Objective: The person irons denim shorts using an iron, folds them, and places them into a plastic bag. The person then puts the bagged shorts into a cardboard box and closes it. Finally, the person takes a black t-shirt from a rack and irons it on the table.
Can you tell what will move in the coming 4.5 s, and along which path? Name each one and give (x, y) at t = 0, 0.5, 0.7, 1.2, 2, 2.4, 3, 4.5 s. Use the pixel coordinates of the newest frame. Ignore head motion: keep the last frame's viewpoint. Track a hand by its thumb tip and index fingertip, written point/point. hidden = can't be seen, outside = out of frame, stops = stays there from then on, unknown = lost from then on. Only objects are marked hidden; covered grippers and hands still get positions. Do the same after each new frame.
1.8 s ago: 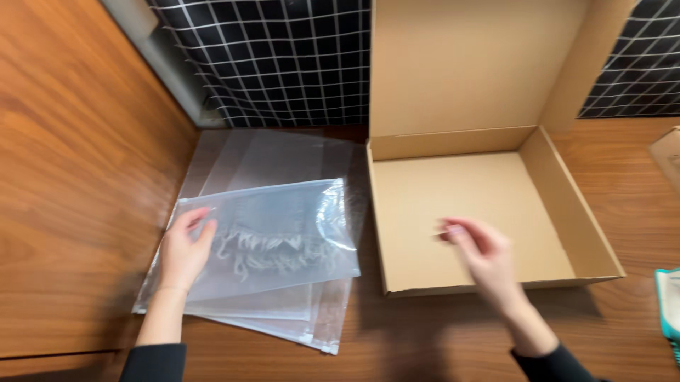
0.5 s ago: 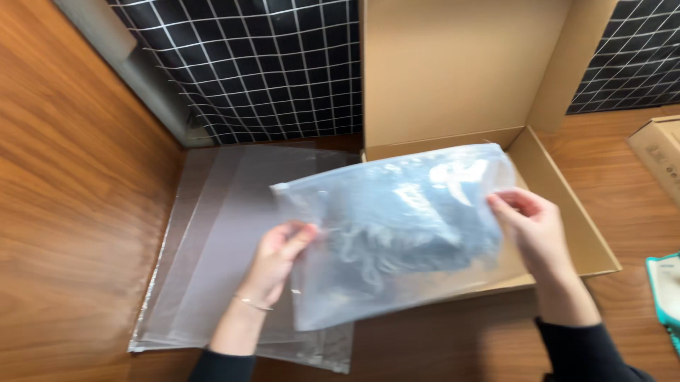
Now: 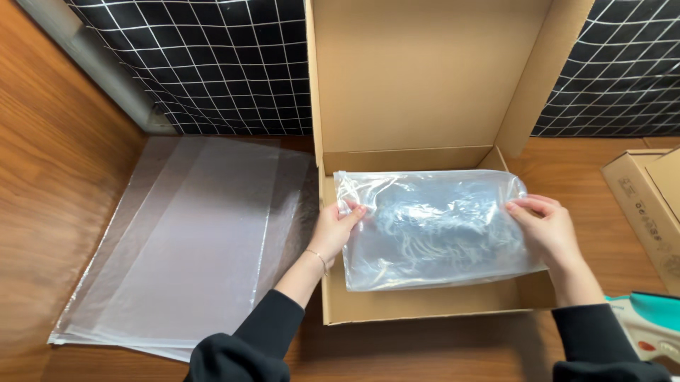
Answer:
cardboard box with hinged lid: (425, 164) (425, 164) (426, 168) (468, 224) (443, 265) (428, 259) (453, 242) (510, 271)
left hand: (360, 211)/(356, 215) (326, 174)/(315, 165) (327, 161)/(325, 147) (320, 223)/(336, 225) (317, 311)/(328, 318) (317, 323)/(297, 319) (299, 294)/(314, 250) (307, 260)/(295, 189)
right hand: (505, 211)/(508, 207) (520, 126)/(534, 123) (522, 121)/(528, 135) (579, 215)/(581, 191) (588, 293)/(566, 293) (551, 309)/(530, 302) (611, 277)/(586, 249) outside

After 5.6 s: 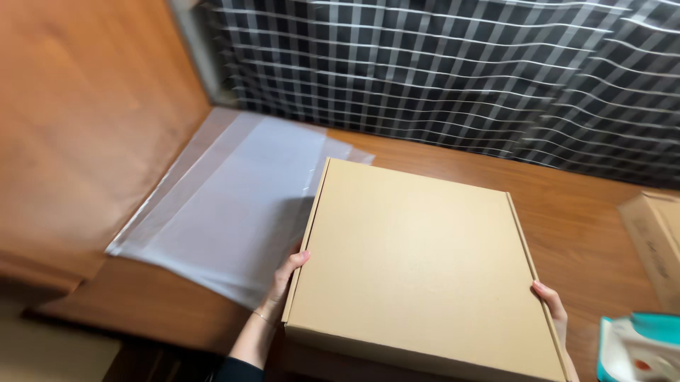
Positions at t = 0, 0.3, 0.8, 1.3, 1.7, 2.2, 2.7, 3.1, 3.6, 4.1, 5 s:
cardboard box with hinged lid: (420, 271) (349, 279) outside outside outside outside outside outside outside hidden hidden
left hand: (304, 256)/(320, 248) (205, 325)/(221, 293) outside outside outside outside outside outside outside outside unknown
right hand: (534, 286)/(527, 289) (470, 266)/(461, 273) (245, 322)/(237, 329) (104, 355)/(110, 379) outside (37, 348)/(34, 307) outside/(58, 360) outside outside outside unknown

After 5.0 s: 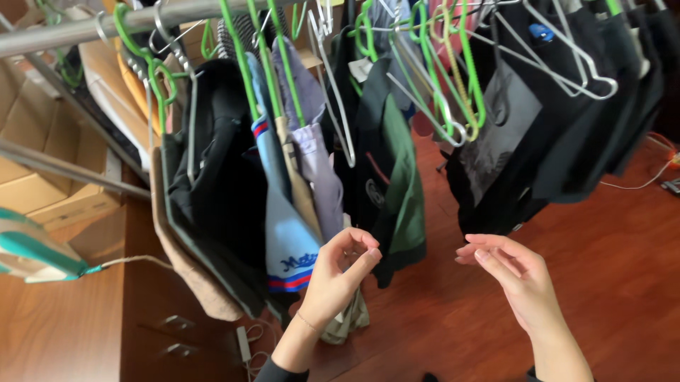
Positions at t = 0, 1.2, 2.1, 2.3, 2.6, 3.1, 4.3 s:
black t-shirt with gray city print: (499, 149) (545, 129) (578, 142) (598, 172) (591, 183) (628, 150) (501, 168)
silver metal hanger: hidden (572, 7) (567, 78) (566, 100) (552, 128) (530, 138) (569, 47)
left hand: (374, 252)/(372, 254) (546, 107)/(538, 102) (559, 124)/(549, 116) (591, 131)/(577, 142) (643, 163)/(630, 175) (661, 166)/(644, 180) (485, 138)/(480, 150)
right hand: (477, 254)/(465, 243) (568, 25)/(572, 16) (557, 70)/(559, 88) (554, 94)/(560, 116) (531, 106)/(543, 121) (512, 125)/(520, 126) (550, 6)/(551, 25)

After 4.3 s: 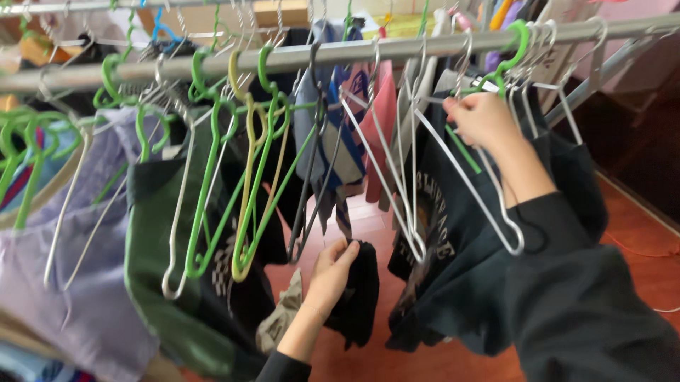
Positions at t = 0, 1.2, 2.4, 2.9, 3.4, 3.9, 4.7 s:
black t-shirt with gray city print: (356, 292) outside outside outside outside outside outside
left hand: (353, 246)/(344, 260) outside outside outside unknown
right hand: (444, 103)/(450, 124) outside outside outside outside outside outside

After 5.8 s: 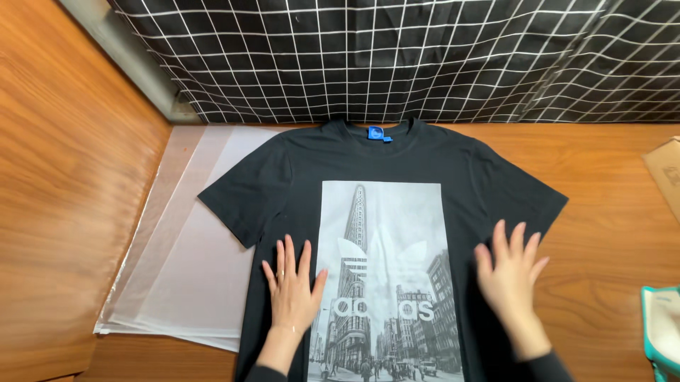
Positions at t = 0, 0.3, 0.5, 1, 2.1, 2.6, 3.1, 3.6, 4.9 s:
teal and white iron: (663, 327) (663, 327) (663, 327) (663, 327) (271, 260) (263, 200) (271, 185) (239, 208) (382, 182)
left hand: (321, 273)/(303, 244) (315, 306)/(301, 272) (320, 303)/(310, 269) (307, 278)/(300, 261) (240, 215)/(228, 194) (237, 222)/(225, 198) (253, 173)/(255, 168) (245, 191)/(250, 197) (277, 193)/(274, 170)
right hand: (479, 252)/(497, 226) (481, 313)/(491, 288) (488, 308)/(497, 284) (649, 381)/outside (272, 256)/(281, 253) (250, 178)/(265, 189) (336, 210)/(346, 203) (334, 232)/(348, 214) (378, 184)/(400, 162)

